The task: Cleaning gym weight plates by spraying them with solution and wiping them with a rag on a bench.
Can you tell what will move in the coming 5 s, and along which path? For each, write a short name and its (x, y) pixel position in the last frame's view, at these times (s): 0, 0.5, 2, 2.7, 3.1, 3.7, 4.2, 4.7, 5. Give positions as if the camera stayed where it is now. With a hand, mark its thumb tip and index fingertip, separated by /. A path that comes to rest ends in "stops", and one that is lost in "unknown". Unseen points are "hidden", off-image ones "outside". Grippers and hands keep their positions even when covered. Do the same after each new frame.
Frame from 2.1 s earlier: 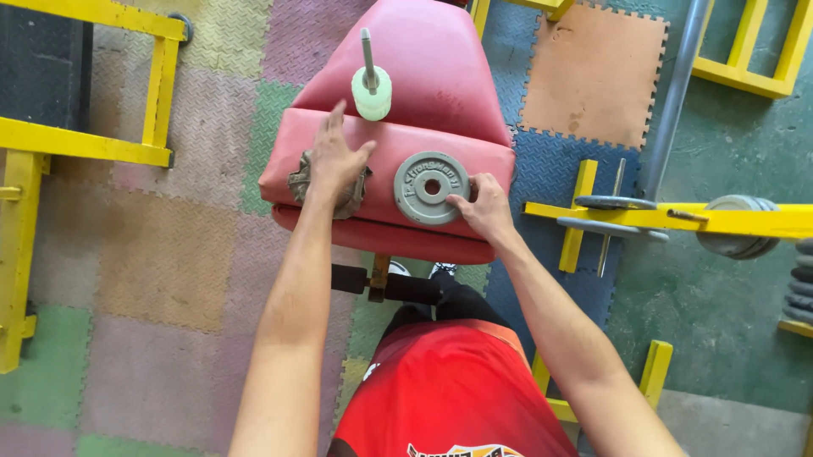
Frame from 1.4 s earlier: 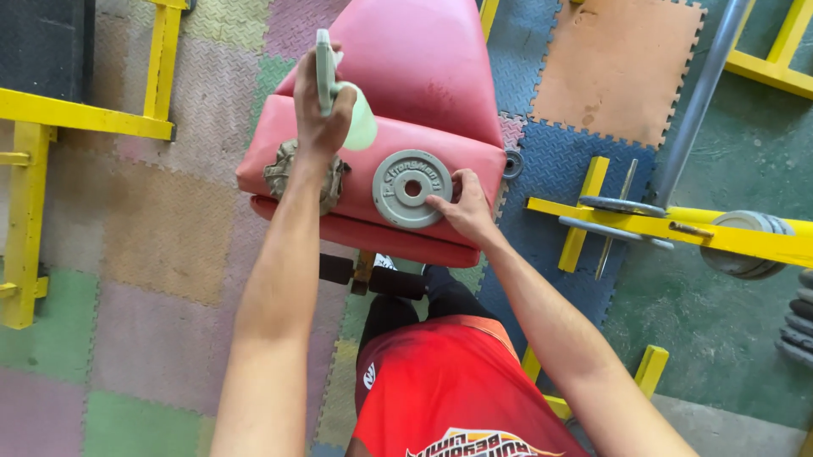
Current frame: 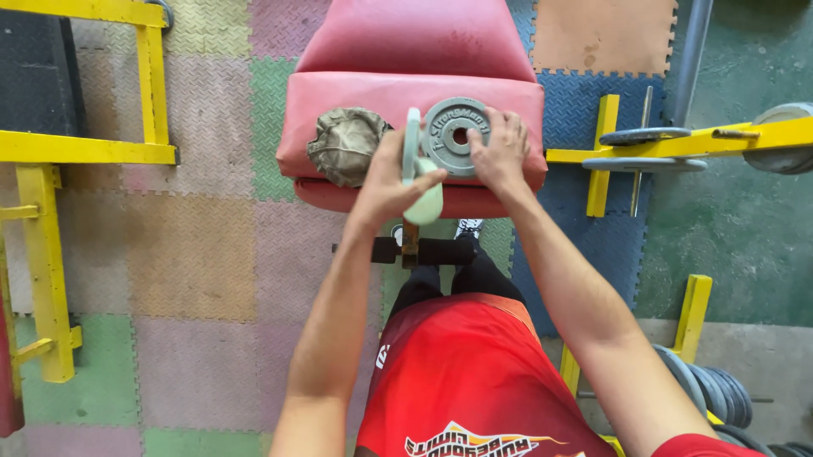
pale green spray bottle: (420, 185) (386, 30) (375, 19) stops
crumpled olive rag: (347, 146) (347, 146) (454, 131) (434, 113) (434, 127) (432, 98) (422, 91) (490, 107) (426, 80)
left hand: (442, 176)/(421, 127) (408, 28)/outside (450, 180)/(427, 99) (444, 166)/(413, 95) (444, 166)/(414, 89) (459, 169)/(411, 89) (468, 163)/(405, 91) (466, 163)/(420, 94) (467, 164)/(418, 98)
right hand: (471, 130)/(484, 109) (409, 110)/(412, 55) (471, 153)/(452, 129) (444, 123)/(438, 102) (447, 138)/(434, 121) (446, 111)/(437, 100) (440, 104)/(428, 91) (497, 123)/(500, 117) (449, 83)/(432, 76)

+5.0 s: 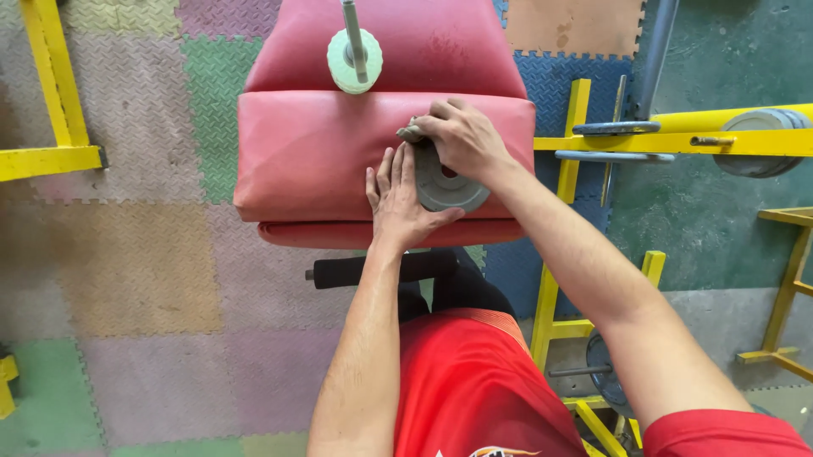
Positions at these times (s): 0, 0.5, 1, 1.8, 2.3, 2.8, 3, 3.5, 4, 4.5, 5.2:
crumpled olive rag: (417, 131) (469, 182) (464, 198) (453, 148) (465, 196) (433, 201) (478, 198) (485, 157) (501, 143) (441, 151) (431, 171)
light gray Strongman weight plate: (451, 169) (451, 169) (451, 169) (451, 169) (451, 169) (451, 169) (451, 169) (437, 168) (449, 158) (431, 182) (442, 173)
left hand: (462, 217)/(406, 144) (460, 220)/(407, 144) (460, 221)/(408, 148) (462, 224)/(405, 147) (457, 229)/(402, 145) (450, 226)/(402, 146) (459, 231)/(404, 147) (460, 217)/(477, 172) (467, 152)/(446, 134) (413, 174)/(400, 175) (446, 227)/(391, 151)
right hand: (441, 130)/(422, 123) (476, 200)/(475, 188) (471, 211)/(468, 201) (461, 151)/(456, 142) (475, 209)/(477, 204) (446, 201)/(437, 193) (494, 214)/(484, 204) (489, 172)/(489, 158) (506, 152)/(496, 155) (451, 181)/(446, 150) (433, 199)/(418, 168)

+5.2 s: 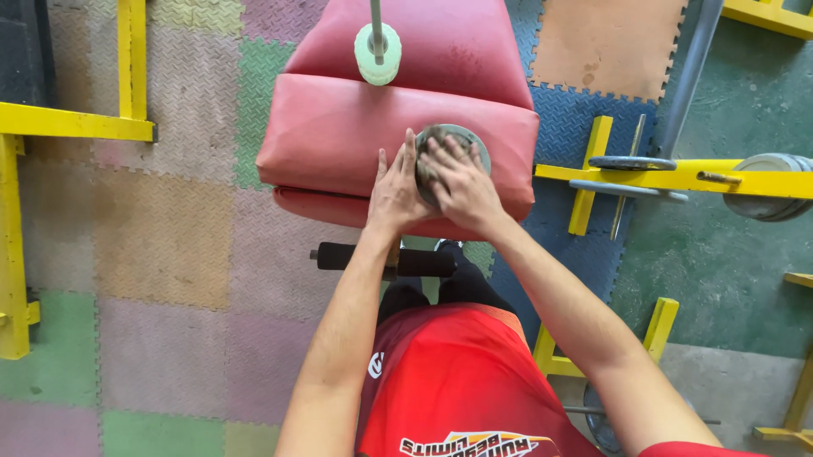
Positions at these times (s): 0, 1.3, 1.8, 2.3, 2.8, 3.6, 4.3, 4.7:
crumpled olive rag: (438, 155) (436, 177) (457, 182) (454, 151) (463, 125) (469, 189) (476, 180) (444, 80)
left hand: (447, 211)/(403, 130) (444, 215)/(407, 127) (449, 207)/(412, 128) (445, 212)/(411, 129) (445, 214)/(409, 129) (442, 217)/(411, 126) (437, 211)/(415, 127) (450, 200)/(421, 123)
right hand: (438, 182)/(427, 151) (437, 182)/(424, 171) (462, 201)/(461, 188) (472, 162)/(460, 150) (475, 132)/(469, 114) (459, 215)/(467, 186) (487, 201)/(470, 174) (453, 99)/(450, 77)

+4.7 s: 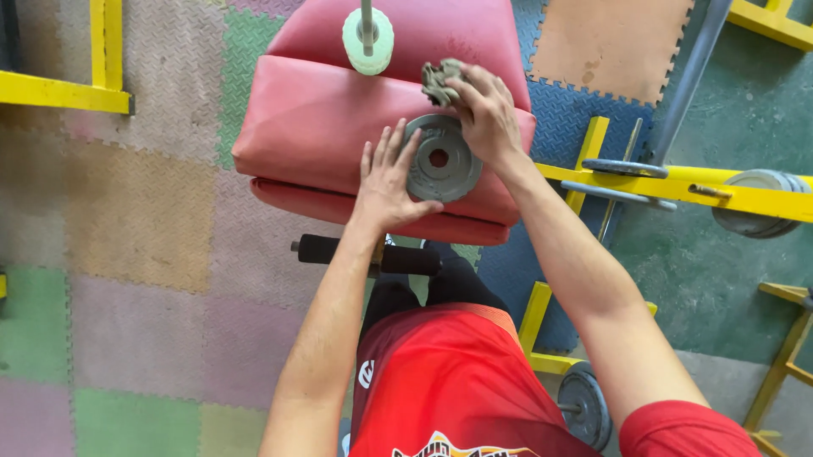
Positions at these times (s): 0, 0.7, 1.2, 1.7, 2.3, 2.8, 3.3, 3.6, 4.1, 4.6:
light gray Strongman weight plate: (438, 157) (438, 162) (449, 185) (599, 214) outside outside outside outside outside outside
left hand: (440, 211)/(416, 129) (431, 186)/(451, 163) (450, 176)/(433, 173) (620, 212)/(593, 204) outside outside outside outside outside outside
right hand: (451, 105)/(449, 82) (471, 146)/(458, 136) (486, 182)/(490, 147) (619, 222)/(652, 182) outside outside outside outside outside outside

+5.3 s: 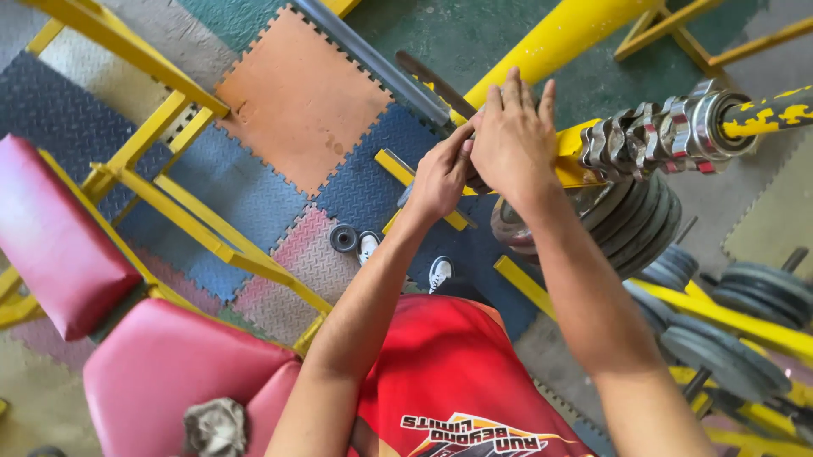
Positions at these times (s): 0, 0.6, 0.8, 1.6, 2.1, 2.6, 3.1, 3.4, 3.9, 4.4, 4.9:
light gray Strongman weight plate: (438, 126) (383, 110) (383, 110) hidden hidden hidden hidden hidden hidden hidden hidden
small dark gray weight plate: (343, 237) (343, 237) (343, 237) (343, 237) (343, 237) (309, 258) (298, 263) (270, 273) (208, 379) (221, 422) (223, 396)
left hand: (472, 142)/(477, 116) (289, 277)/(284, 261) (255, 326)/(250, 312) (287, 285)/(287, 283) (307, 263)/(293, 263) (313, 262)/(303, 264) (282, 269)/(281, 273) (246, 294)/(237, 291) (167, 432)/(124, 455) outside outside
right hand: (477, 118)/(493, 95) (297, 295)/(282, 265) (278, 318)/(267, 300) (307, 273)/(308, 269) (321, 259)/(322, 240) (315, 256)/(318, 247) (293, 247)/(295, 249) (266, 255)/(264, 261) (184, 367)/(193, 366) outside/(195, 440) outside

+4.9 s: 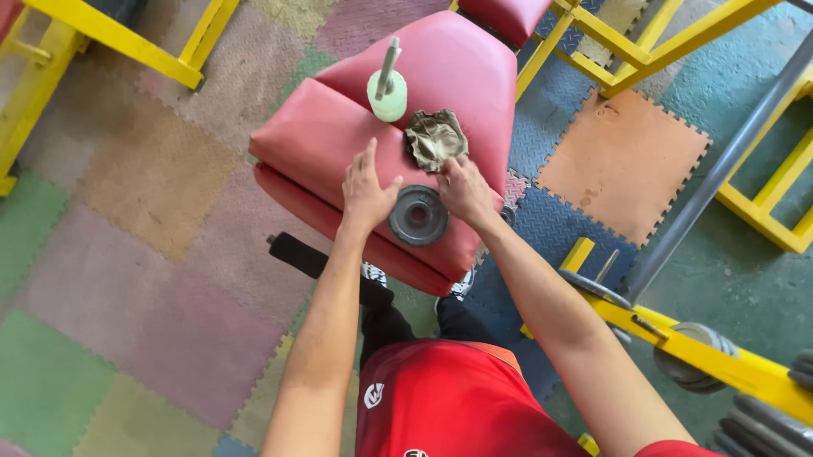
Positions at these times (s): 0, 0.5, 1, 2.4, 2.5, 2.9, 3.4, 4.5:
pale green spray bottle: (387, 91) (393, 62) (374, 92) (365, 172) (374, 138) (420, 60) stops
crumpled olive rag: (436, 138) (438, 112) (463, 143) (452, 143) (439, 140) (417, 146) (420, 144) (419, 154)
left hand: (400, 182)/(371, 137) (404, 79)/(377, 15) (384, 68)/(401, 41) (383, 153)/(394, 131) (392, 117)/(401, 85) (431, 67)/(426, 11) (443, 80)/(408, 17) (405, 194)/(401, 115)
right hand: (438, 177)/(445, 174) (421, 142)/(426, 119) (449, 157)/(460, 152) (451, 154)/(455, 152) (444, 149)/(447, 145) (416, 159)/(420, 147) (414, 158)/(420, 139) (408, 162)/(408, 152)

